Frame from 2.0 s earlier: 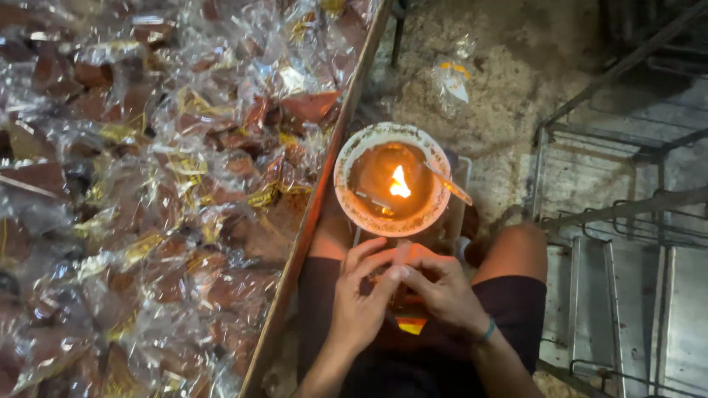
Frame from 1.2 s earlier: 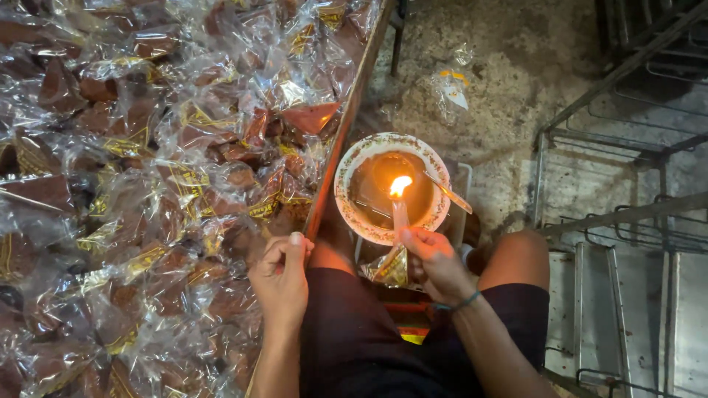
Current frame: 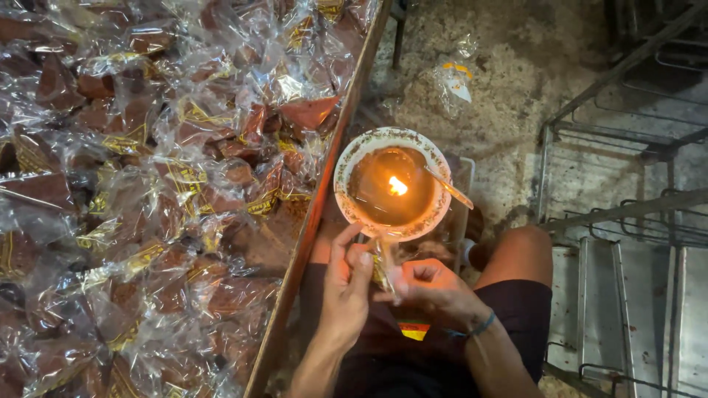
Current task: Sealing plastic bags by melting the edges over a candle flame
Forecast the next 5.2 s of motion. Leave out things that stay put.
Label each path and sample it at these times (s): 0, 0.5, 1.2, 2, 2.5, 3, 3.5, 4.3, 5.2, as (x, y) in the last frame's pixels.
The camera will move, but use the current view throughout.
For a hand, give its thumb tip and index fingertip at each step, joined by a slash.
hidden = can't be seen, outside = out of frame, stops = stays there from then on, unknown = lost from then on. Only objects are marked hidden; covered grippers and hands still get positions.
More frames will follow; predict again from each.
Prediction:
clear plastic bag with brown cake wedge and gold label: (262, 200) (262, 200) (257, 185) (363, 278) (399, 294) (379, 275) (369, 263) (456, 320) (376, 278)
left hand: (366, 255)/(360, 228) (378, 264)/(379, 246) (280, 173)/(269, 167) (342, 240)/(353, 235) (387, 283)/(399, 286) (364, 273)/(368, 256) (353, 262)/(343, 243) (341, 261)/(362, 270) (367, 266)/(371, 264)
right hand: (397, 288)/(417, 294) (412, 266)/(412, 306) (415, 284)/(416, 289) (379, 291)/(366, 269) (413, 264)/(401, 267) (445, 265)/(452, 271) (435, 289)/(457, 215) (459, 270)/(420, 274) (387, 319)/(383, 312)

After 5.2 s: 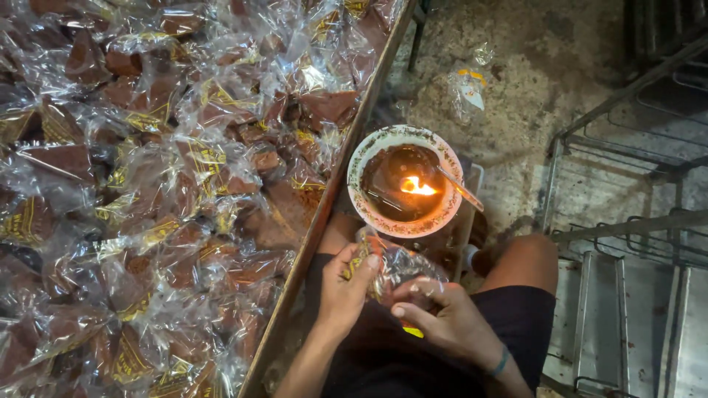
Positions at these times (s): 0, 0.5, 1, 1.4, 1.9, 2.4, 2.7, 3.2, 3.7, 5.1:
clear plastic bag with brown cake wedge and gold label: (384, 269) (376, 266) (386, 269) (382, 258) (380, 271) (401, 275) (403, 285) (407, 279) (400, 238) (390, 266)
left hand: (375, 258)/(379, 257) (352, 246)/(362, 239) (375, 245)/(380, 252) (374, 239)/(375, 236) (362, 235)/(363, 239) (386, 248)/(383, 227) (409, 255)/(413, 261) (357, 238)/(368, 261) (337, 236)/(352, 239) (380, 263)/(376, 235)
right hand: (392, 310)/(388, 304) (420, 284)/(406, 286) (427, 255)/(436, 259) (417, 267)/(409, 243) (407, 272)/(400, 287) (422, 260)/(412, 266) (401, 270)/(389, 271) (415, 246)/(413, 269) (417, 207)/(404, 217) (402, 287)/(407, 243)

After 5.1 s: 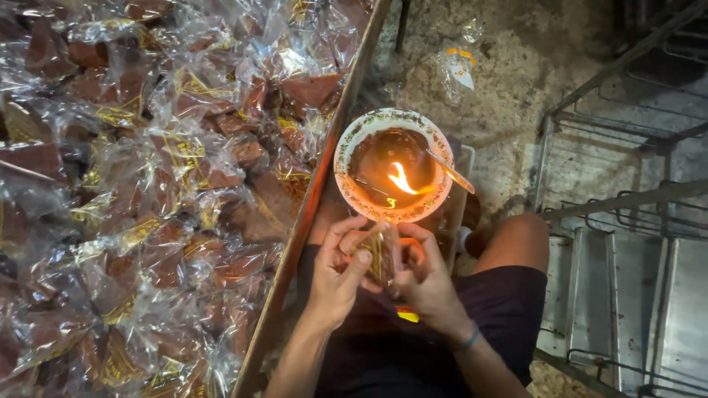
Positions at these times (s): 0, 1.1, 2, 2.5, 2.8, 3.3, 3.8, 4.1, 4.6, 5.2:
clear plastic bag with brown cake wedge and gold label: (381, 254) (392, 266) hidden hidden hidden hidden hidden hidden hidden hidden
clear plastic bag with brown cake wedge and gold label: hidden hidden (193, 164) (385, 269) (410, 268) (400, 252) (387, 244) (393, 253) (398, 255) (388, 248)
left hand: (368, 252)/(364, 223) (373, 253)/(387, 250) (209, 155)/(178, 159) (390, 257)/(396, 253) (366, 244)/(388, 234) (385, 261)/(389, 244) (381, 256)/(378, 227) (392, 253)/(396, 244) (382, 228)/(395, 240) (360, 225)/(374, 245)
right hand: (394, 275)/(398, 230) (386, 278)/(377, 258) (397, 261)/(397, 251) (388, 289)/(372, 280) (426, 259)/(405, 253) (452, 242)/(452, 245) (433, 259)/(448, 221) (434, 239)/(438, 239) (435, 232)/(432, 238) (427, 237)/(429, 233)

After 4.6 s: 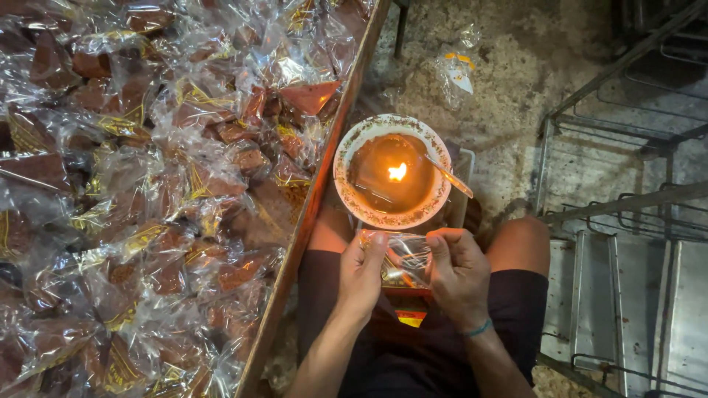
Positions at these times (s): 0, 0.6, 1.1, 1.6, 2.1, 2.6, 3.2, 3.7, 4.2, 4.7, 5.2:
clear plastic bag with brown cake wedge and gold label: (396, 261) (387, 253) (380, 258) (380, 262) (401, 278) (400, 287) (407, 267) (403, 237) (387, 249) (385, 262) (385, 257)
left hand: (380, 234)/(393, 246) (358, 231)/(373, 251) (368, 234)/(379, 239) (351, 222)/(355, 218) (404, 259)/(407, 259) (372, 241)/(366, 218) (299, 222)/(305, 209) (311, 226)/(318, 219) (371, 261)/(382, 255) (371, 251)/(364, 241) (369, 253)/(371, 235)
right hand: (432, 237)/(429, 244) (424, 243)/(426, 238) (403, 254)/(410, 272) (391, 285)/(387, 253) (398, 272)/(388, 268) (396, 273)/(391, 291) (413, 236)/(412, 256) (411, 201)/(405, 219) (407, 252)/(402, 262) (391, 265)/(415, 280) (403, 267)/(402, 295)

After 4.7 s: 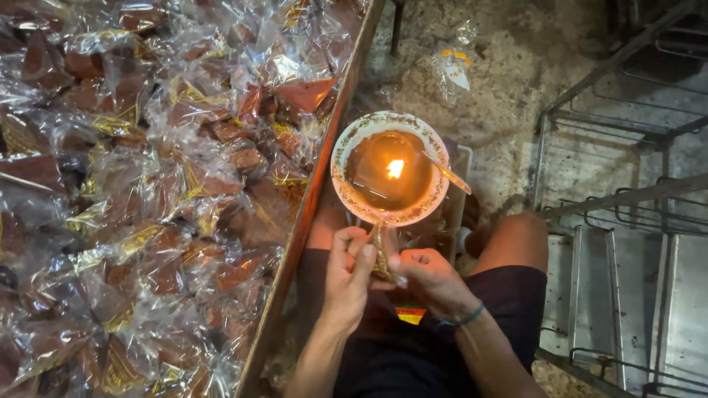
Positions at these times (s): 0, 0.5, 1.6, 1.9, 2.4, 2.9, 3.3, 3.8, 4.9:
clear plastic bag with brown cake wedge and gold label: hidden hidden hidden hidden (113, 166) (110, 187) (388, 254) (401, 288) (420, 279)
left hand: (371, 248)/(363, 238) (368, 250)/(370, 233) (19, 327)/outside (44, 286)/(8, 269) (163, 166)/(155, 148) (141, 207)/(84, 184) (381, 249)/(387, 246) (393, 263)/(405, 265) (336, 241)/(364, 221)
right hand: (391, 262)/(414, 277) (403, 264)/(401, 291) (418, 280)/(406, 281) (413, 274)/(404, 276) (407, 273)/(401, 274) (410, 266)/(407, 268) (384, 257)/(378, 228) (408, 272)/(405, 268) (450, 240)/(422, 261)

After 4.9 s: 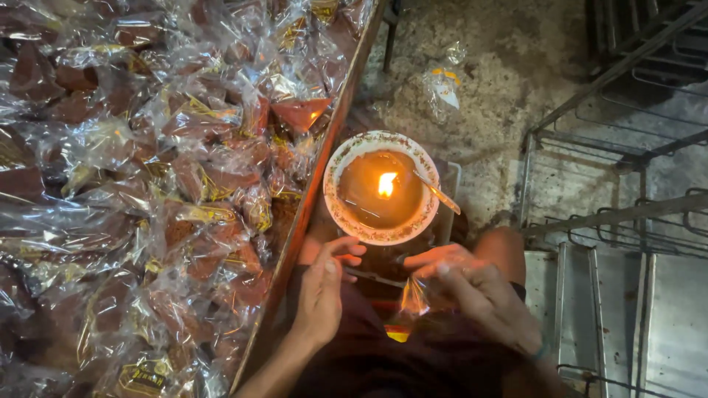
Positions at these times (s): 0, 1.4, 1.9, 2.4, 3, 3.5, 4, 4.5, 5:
clear plastic bag with brown cake wedge and gold label: (412, 303) (379, 270) (369, 279) (388, 288) (386, 302) (391, 266) (384, 250) (383, 265) (377, 281)
left hand: (329, 264)/(357, 242) (361, 246)/(363, 231) (316, 225)/(324, 221) (402, 267)/(413, 266) (387, 272)/(391, 280) (340, 256)/(341, 243) (361, 260)/(366, 260) (362, 264)/(383, 275) (368, 268)/(364, 244)
right hand: (441, 265)/(414, 284) (408, 273)/(397, 249) (397, 284)/(401, 289) (395, 276)/(375, 263) (384, 289)/(386, 303) (397, 244)/(390, 259) (389, 227)/(383, 239) (399, 255)/(398, 270) (400, 312)/(399, 318)

